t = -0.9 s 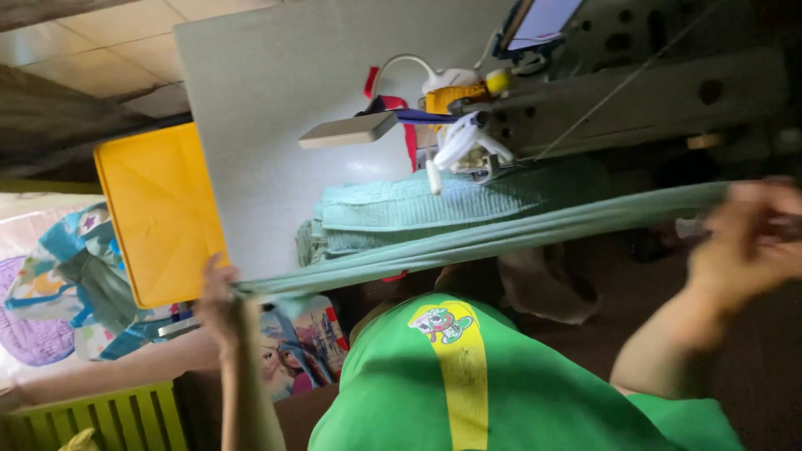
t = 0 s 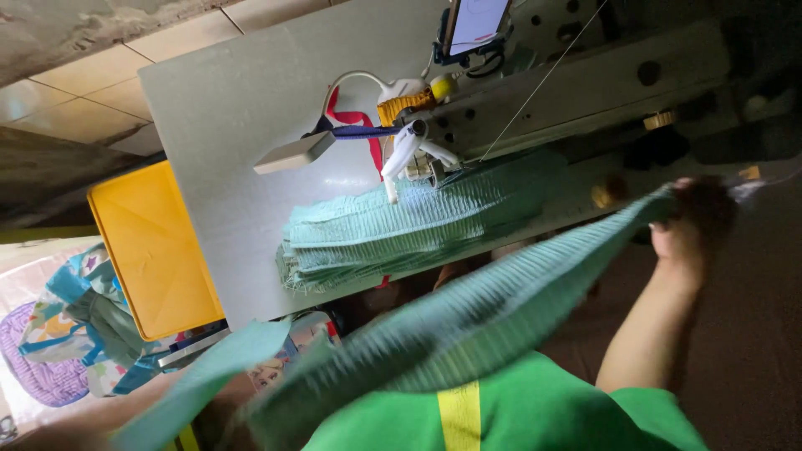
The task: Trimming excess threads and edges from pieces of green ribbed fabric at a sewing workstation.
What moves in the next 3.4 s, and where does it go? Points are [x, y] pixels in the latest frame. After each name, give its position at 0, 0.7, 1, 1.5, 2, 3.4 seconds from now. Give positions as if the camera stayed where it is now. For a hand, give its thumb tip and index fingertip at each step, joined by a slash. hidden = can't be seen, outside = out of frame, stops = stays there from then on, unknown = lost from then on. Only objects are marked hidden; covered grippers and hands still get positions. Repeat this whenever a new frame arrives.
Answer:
green ribbed fabric piece: [470, 319] [441, 229] [426, 222] stops
green fabric strip: [207, 373] [223, 328] [239, 321] [236, 327] [236, 335] [264, 330]
small dark thread snips: hidden [602, 149] [591, 162] [313, 275] [305, 279] [299, 288]
left hand: [197, 366]/[212, 349] [229, 277]/[226, 276] [246, 263]/[248, 253] [233, 279]/[237, 263] [230, 292]/[237, 274] [241, 295]/[213, 283]
right hand: [674, 191]/[679, 196] [569, 150]/[579, 150] [572, 155]/[585, 151] [295, 252]/[294, 281] [281, 248]/[289, 274] [270, 318]/[267, 300]

